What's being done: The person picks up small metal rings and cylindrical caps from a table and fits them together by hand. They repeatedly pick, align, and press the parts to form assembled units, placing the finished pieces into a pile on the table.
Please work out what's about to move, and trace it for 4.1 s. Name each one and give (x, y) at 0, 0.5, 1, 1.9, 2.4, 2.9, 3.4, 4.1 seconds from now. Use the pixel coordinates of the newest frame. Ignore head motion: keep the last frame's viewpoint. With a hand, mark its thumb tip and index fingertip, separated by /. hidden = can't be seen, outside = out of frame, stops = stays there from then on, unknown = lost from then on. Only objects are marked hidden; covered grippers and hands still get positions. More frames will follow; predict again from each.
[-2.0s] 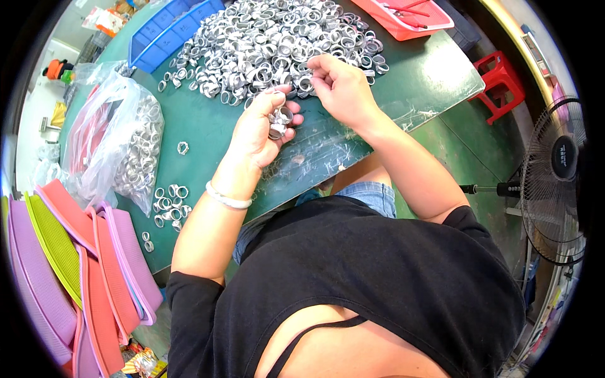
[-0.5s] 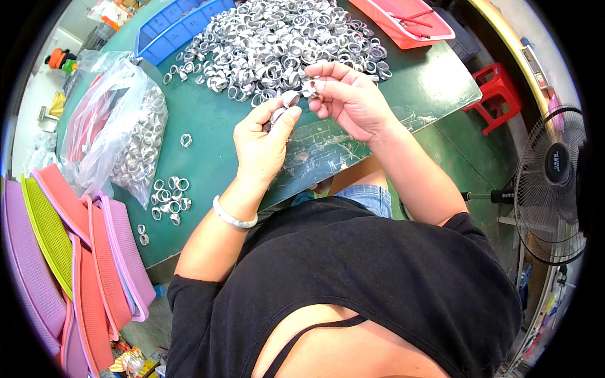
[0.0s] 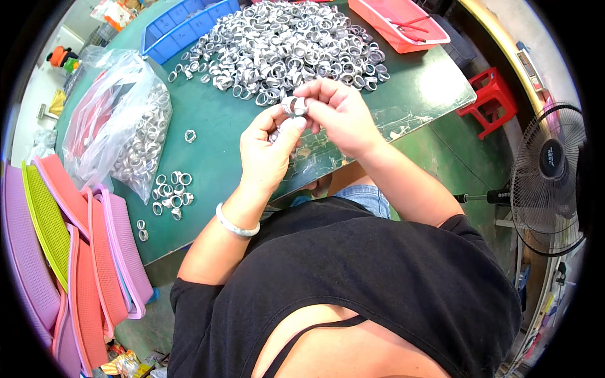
handful of silver rings: (275, 134) (274, 144) (258, 154) (273, 145) (254, 151) (256, 165) (262, 181) hidden
silver metal ring: (300, 106) (274, 124) hidden hidden hidden hidden hidden hidden
silver metal ring: hidden hidden (280, 134) (291, 107) (275, 131) (278, 143) hidden hidden
silver metal ring: hidden hidden (294, 58) (313, 114) (304, 134) (305, 126) hidden hidden
left hand: (295, 117)/(296, 106) (259, 117)/(274, 122) (267, 133)/(263, 136) (257, 113)/(279, 114) (276, 137)/(275, 129) (277, 150)/(276, 140) (245, 145)/(259, 146) (91, 89)/(87, 91)
right hand: (304, 101)/(295, 95) (286, 113)/(282, 102) (303, 80)/(297, 72) (308, 107)/(301, 113) (297, 129)/(284, 132) (300, 123)/(274, 137) (259, 154)/(250, 129) (317, 170)/(308, 155)

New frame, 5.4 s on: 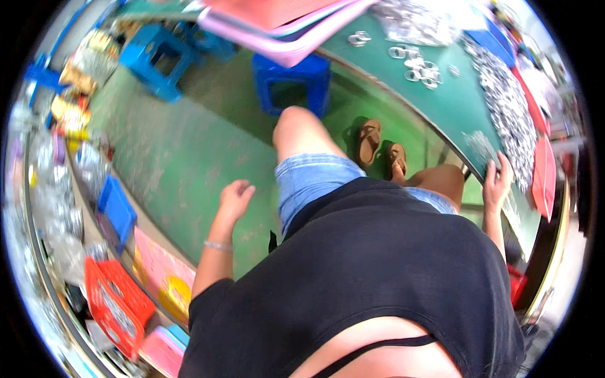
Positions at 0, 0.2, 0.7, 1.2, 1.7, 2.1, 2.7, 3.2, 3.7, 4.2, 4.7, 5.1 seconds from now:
left hand: (252, 189)/(247, 184) (253, 186)/(248, 182) (265, 154)/(259, 144) (275, 159)/(268, 149) (265, 165)/(257, 155) (266, 163)/(258, 154) (267, 161)/(260, 151) (280, 142)/(275, 128) (383, 137)/(380, 117) (394, 131)/(394, 114) (404, 82)/(397, 49) (415, 90)/(407, 56)
right hand: (493, 162)/(499, 153) (489, 167)/(498, 158) (462, 197)/(468, 187) (452, 199)/(455, 190) (448, 195)/(448, 185) (448, 194)/(448, 185) (449, 197)/(451, 187) (422, 171)/(418, 163) (397, 136)/(392, 136) (400, 133)/(395, 133) (430, 173)/(424, 174) (512, 166)/(504, 153)

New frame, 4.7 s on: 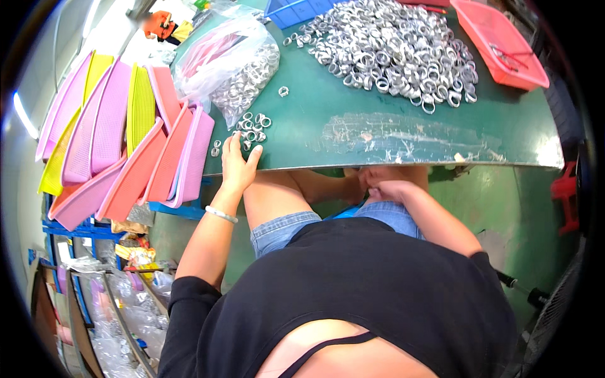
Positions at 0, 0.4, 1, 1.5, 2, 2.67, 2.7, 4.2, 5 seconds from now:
silver metal ring: (284, 92) (284, 92) (284, 92) (284, 92) (288, 97) (258, 125) (258, 125) hidden hidden
small bunch of silver rings: (251, 129) (251, 129) (251, 129) (251, 129) (251, 129) (251, 129) (251, 129) (268, 129) (250, 134)
silver metal ring: hidden hidden hidden hidden hidden hidden hidden (269, 128) (219, 150)
left hand: (258, 149)/(237, 133) (274, 142)/(251, 125) (235, 156)/(228, 146) (225, 155)/(224, 148) (256, 159)/(254, 141) (240, 151)/(238, 141) (240, 151)/(237, 140) (269, 135)/(273, 125) (225, 153)/(220, 148)
right hand: (364, 180)/(360, 184) (368, 122)/(349, 120) (220, 60)/(207, 55) (300, 95)/(282, 88) (289, 101)/(278, 94) (263, 129)/(247, 125) (264, 128)/(248, 124) (289, 134)/(277, 125) (276, 136)/(261, 118)

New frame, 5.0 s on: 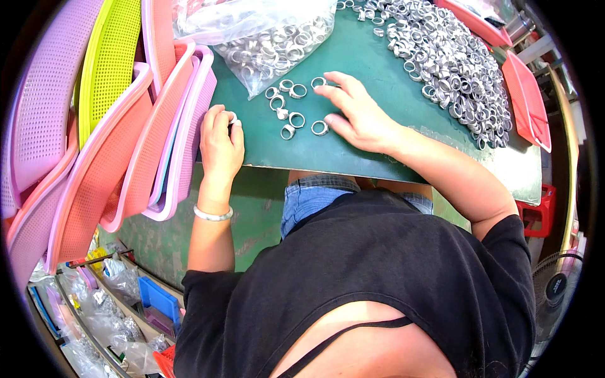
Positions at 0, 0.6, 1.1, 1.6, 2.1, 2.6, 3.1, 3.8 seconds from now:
small bunch of silver rings: (292, 107) (282, 88) (309, 86) stops
silver metal ring: hidden hidden hidden hidden hidden (382, 138) (385, 145) (378, 151)
silver metal ring: hidden hidden hidden hidden hidden (441, 132) (418, 131) (423, 138)
left hand: (236, 122)/(231, 114) (238, 122)/(238, 108) (267, 112)/(265, 92) (423, 77)/(427, 59) (401, 119)/(411, 101) (378, 145)/(388, 105) (379, 154)/(386, 139) (380, 160)/(377, 145)
right hand: (331, 118)/(319, 90) (289, 107)/(281, 94) (388, 73)/(384, 57) (433, 118)/(434, 96) (450, 130)/(455, 113) (439, 142)/(441, 129) (421, 146)/(422, 133) (418, 144)/(426, 121)

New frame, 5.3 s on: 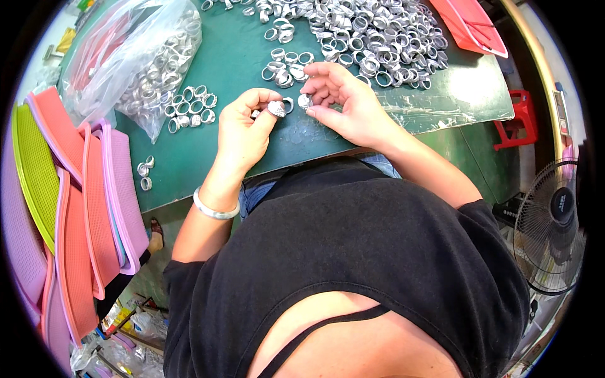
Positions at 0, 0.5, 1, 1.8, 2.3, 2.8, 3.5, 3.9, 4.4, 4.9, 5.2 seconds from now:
silver metal ring: (277, 109) (283, 113) (270, 136) hidden hidden hidden hidden hidden hidden hidden hidden
silver metal ring: (304, 100) (301, 105) (273, 126) hidden hidden hidden hidden hidden hidden hidden hidden
silver metal ring: (286, 105) (286, 105) (286, 105) (300, 93) (301, 98) hidden hidden hidden hidden hidden hidden
silver metal ring: hidden hidden hidden (271, 73) (275, 95) hidden hidden hidden hidden hidden hidden
handful of silver rings: hidden hidden hidden hidden (268, 128) (263, 120) (252, 83) (252, 128) (258, 131) (213, 84) hidden
silver metal ring: hidden hidden hidden hidden hidden hidden (276, 76) (266, 95) (267, 103) (203, 59) hidden
silver metal ring: hidden hidden hidden (283, 82) (283, 82) (283, 82) (283, 82) (300, 94) (298, 100) hidden hidden
left hand: (281, 103)/(281, 98) (286, 110)/(290, 100) (251, 98)/(277, 109) (264, 72)/(269, 77) (277, 94)/(287, 96) (259, 88)/(272, 96) (275, 81)/(275, 80) (255, 103)/(259, 100) (247, 98)/(267, 101) (203, 60)/(205, 62) (105, 27)/(91, 30)
right hand: (312, 110)/(305, 71) (311, 116)/(303, 71) (299, 120)/(285, 76) (304, 106)/(297, 74) (313, 111)/(309, 62) (298, 93)/(287, 59) (304, 104)/(300, 70) (303, 103)/(290, 70) (305, 111)/(294, 59) (313, 100)/(302, 70) (320, 76)/(312, 42)

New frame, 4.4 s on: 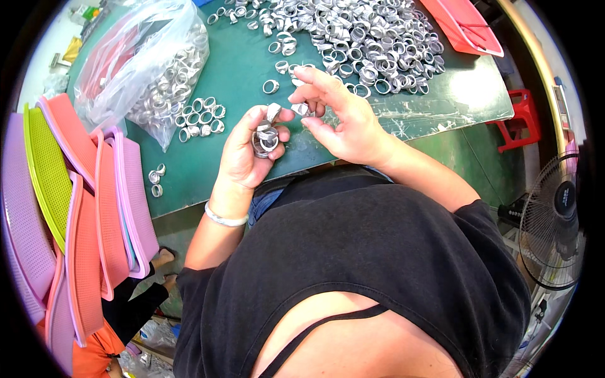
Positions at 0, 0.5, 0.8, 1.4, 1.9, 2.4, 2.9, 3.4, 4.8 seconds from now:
handful of silver rings: (265, 140) (222, 95) hidden hidden hidden hidden hidden hidden hidden
silver metal ring: (273, 112) (212, 72) hidden hidden hidden hidden hidden hidden hidden
silver metal ring: (270, 87) (270, 87) (270, 87) (279, 89) (286, 94) (282, 110) (286, 112) hidden hidden
silver metal ring: hidden hidden (299, 82) (300, 89) (307, 95) (308, 100) (314, 97) (311, 107) hidden
left hand: (254, 108)/(273, 111) (212, 73)/(214, 74) (116, 39)/(103, 40) (279, 98)/(277, 83) (290, 105)/(288, 84) (302, 114)/(293, 90) (287, 118)/(284, 85) (302, 104)/(308, 104) (291, 81)/(292, 67)
right hand: (309, 120)/(296, 71) (315, 109)/(305, 81) (322, 86)/(313, 54) (307, 96)/(299, 82) (314, 104)/(302, 91) (316, 107)/(297, 74) (319, 107)/(318, 51) (312, 120)/(308, 60) (314, 73)/(296, 48)

